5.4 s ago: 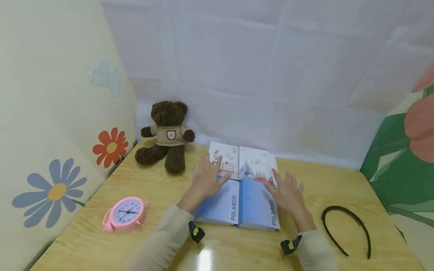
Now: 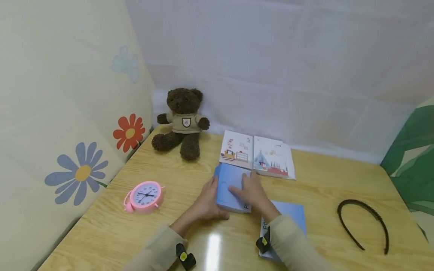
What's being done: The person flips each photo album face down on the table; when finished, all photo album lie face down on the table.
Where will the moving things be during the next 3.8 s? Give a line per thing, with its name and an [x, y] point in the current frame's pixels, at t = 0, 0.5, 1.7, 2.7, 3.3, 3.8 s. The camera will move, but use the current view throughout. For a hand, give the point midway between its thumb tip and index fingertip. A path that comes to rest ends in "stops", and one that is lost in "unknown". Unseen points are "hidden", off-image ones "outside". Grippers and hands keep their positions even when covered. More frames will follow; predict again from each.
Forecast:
blue Polaroid photo album: [234, 187] [231, 212] [228, 206] [233, 206] [230, 220] [231, 221]
left hand: [209, 193] [204, 211] [208, 208] [213, 216] [214, 221] [245, 160]
right hand: [222, 181] [220, 204] [218, 179] [231, 183] [238, 200] unknown

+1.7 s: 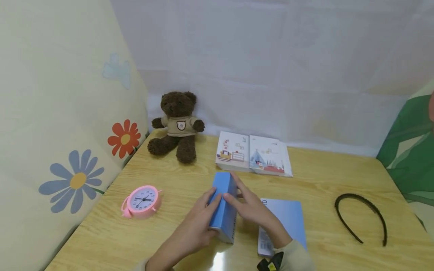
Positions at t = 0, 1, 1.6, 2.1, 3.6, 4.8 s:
blue Polaroid photo album: [224, 206] [231, 207] [228, 221] stops
white photo album with tent picture and blue spine: [270, 155] [270, 155] [270, 155] [270, 155] [268, 171] [268, 163]
left hand: [204, 210] [211, 217] [212, 222] [241, 160] [241, 171] [254, 172]
right hand: [214, 180] [227, 183] [235, 200] unknown

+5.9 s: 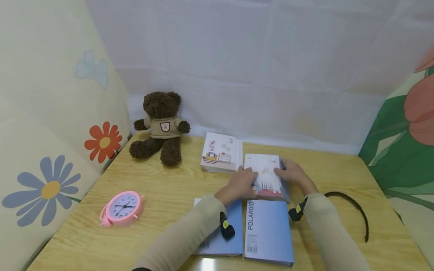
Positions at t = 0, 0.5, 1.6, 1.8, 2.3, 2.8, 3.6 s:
white photo album with yellow furniture picture: [220, 151] [223, 153] [218, 164] [219, 168] [217, 169] [216, 163] [220, 161]
left hand: [244, 184] [207, 154] [194, 170] [194, 175] [193, 174] [198, 160] [211, 173]
right hand: [262, 161] [235, 143] [207, 151] [208, 155] [208, 153] [206, 136] [215, 132]

